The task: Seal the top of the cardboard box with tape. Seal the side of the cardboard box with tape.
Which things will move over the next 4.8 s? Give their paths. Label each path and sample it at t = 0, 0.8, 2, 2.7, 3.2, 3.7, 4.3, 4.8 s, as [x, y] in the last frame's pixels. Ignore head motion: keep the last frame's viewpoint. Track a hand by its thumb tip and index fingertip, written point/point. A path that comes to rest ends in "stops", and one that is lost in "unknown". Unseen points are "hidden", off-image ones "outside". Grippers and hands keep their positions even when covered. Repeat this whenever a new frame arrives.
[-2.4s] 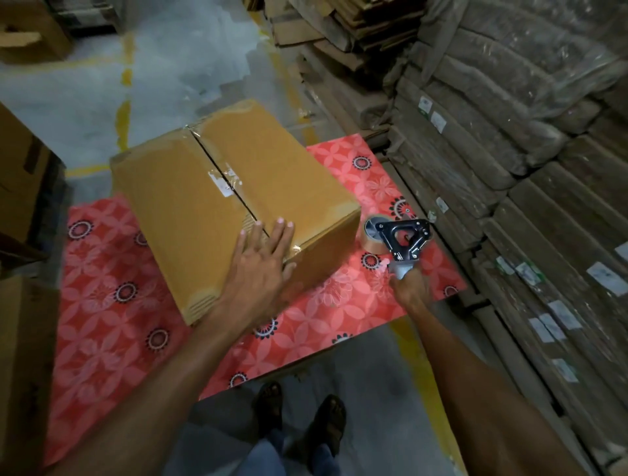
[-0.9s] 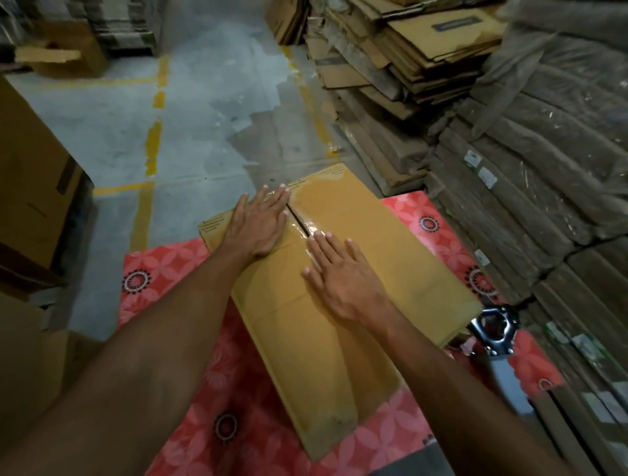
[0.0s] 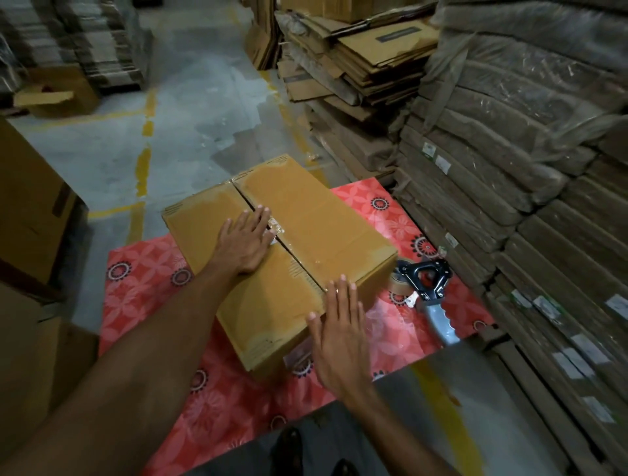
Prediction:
brown cardboard box: [280, 257] [242, 319] [262, 290] stops
tape dispenser gun with clear tape roll: [424, 287] [424, 287] [413, 173] [355, 179] [358, 169] [354, 198] [345, 199] [336, 193]
left hand: [273, 230]/[265, 208] [337, 289]/[330, 252] [345, 157]/[355, 192] [328, 198]/[335, 197] [315, 189]/[328, 190] [307, 180]/[307, 180] [313, 196]/[312, 196] [314, 207]/[318, 199]
right hand: [311, 311]/[334, 280] [361, 268]/[352, 270] [385, 217]/[387, 219] [352, 228]/[356, 226] [354, 220]/[359, 217] [360, 254]/[364, 255] [351, 250]/[350, 255] [345, 238]/[347, 249]

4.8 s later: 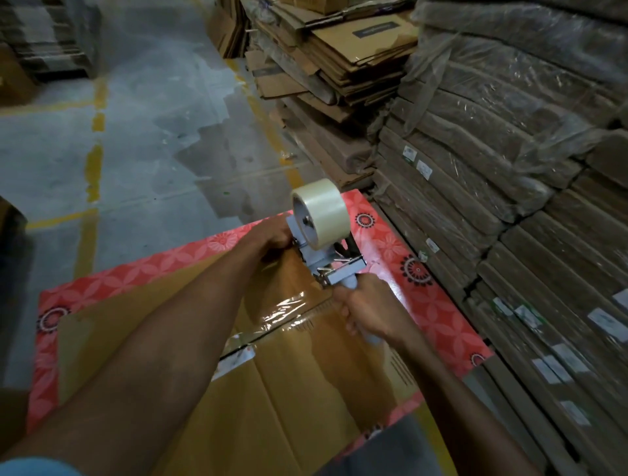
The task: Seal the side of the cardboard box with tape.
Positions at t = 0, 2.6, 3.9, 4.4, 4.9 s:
tape dispenser gun with clear tape roll: [326, 243] [446, 395] [415, 325] stops
left hand: [296, 239]/[299, 227] [409, 325]/[389, 333] [318, 258]/[303, 227] [298, 232]/[300, 212] [335, 280]/[340, 254]
right hand: [338, 292]/[341, 309] [474, 474]/outside [399, 294]/[391, 281] [301, 253]/[306, 226] [334, 309]/[342, 274]

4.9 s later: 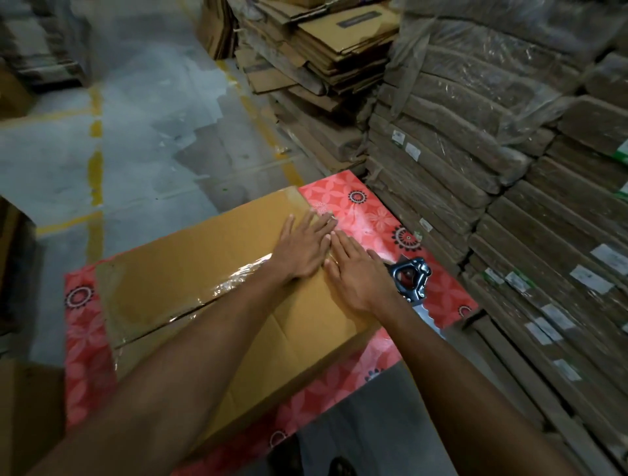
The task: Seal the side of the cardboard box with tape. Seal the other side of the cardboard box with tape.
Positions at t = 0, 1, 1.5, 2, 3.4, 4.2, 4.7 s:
brown cardboard box: [235, 309] [250, 313] [218, 281] [232, 288] [258, 307] stops
tape dispenser gun with clear tape roll: [409, 285] [409, 285] [409, 285] [409, 285] [414, 172] [339, 175] [346, 194]
left hand: [328, 237]/[332, 216] [196, 260]/[175, 235] [184, 348]/[177, 358] [273, 303]/[263, 264] [345, 214]/[343, 215] [294, 187]/[298, 184] [295, 176]/[292, 181]
right hand: [328, 259]/[334, 232] [270, 371]/[344, 341] [267, 263]/[274, 257] [305, 385]/[275, 333] [414, 228]/[417, 226] [356, 234]/[353, 230] [355, 247]/[351, 241]

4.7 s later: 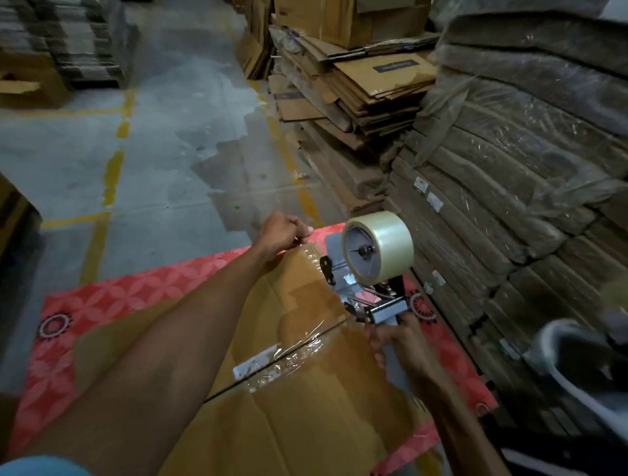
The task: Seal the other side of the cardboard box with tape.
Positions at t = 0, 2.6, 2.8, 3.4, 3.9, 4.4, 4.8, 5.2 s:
tape dispenser gun with clear tape roll: [368, 273] [484, 455] [491, 468] [470, 458] [460, 387] [429, 359] stops
left hand: [311, 233]/[307, 238] [403, 340]/[378, 339] [400, 338]/[380, 346] [454, 406]/[420, 395] [449, 420]/[423, 397] [403, 332]/[384, 297] [312, 256]/[315, 247] [328, 255]/[318, 247]
right hand: [372, 345]/[367, 336] outside outside outside [458, 452]/[455, 451] [445, 367]/[451, 371] [312, 275]/[320, 249] [339, 328]/[349, 292]

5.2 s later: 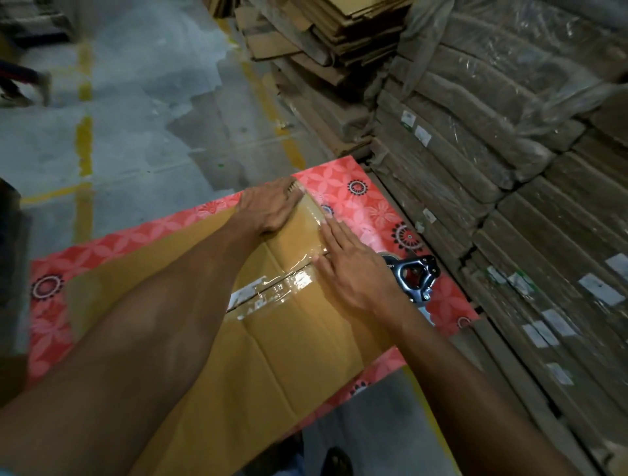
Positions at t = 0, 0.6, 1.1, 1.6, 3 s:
brown cardboard box: [235, 319] [235, 319] [235, 319] [260, 312] [240, 298]
left hand: [303, 187]/[294, 183] [344, 257]/[346, 227] [348, 268]/[329, 237] [215, 356]/[199, 311] [139, 365]/[72, 342]
right hand: [316, 253]/[325, 220] [348, 293]/[355, 254] [371, 398]/[400, 355] [214, 345]/[208, 306] [325, 264]/[340, 240]

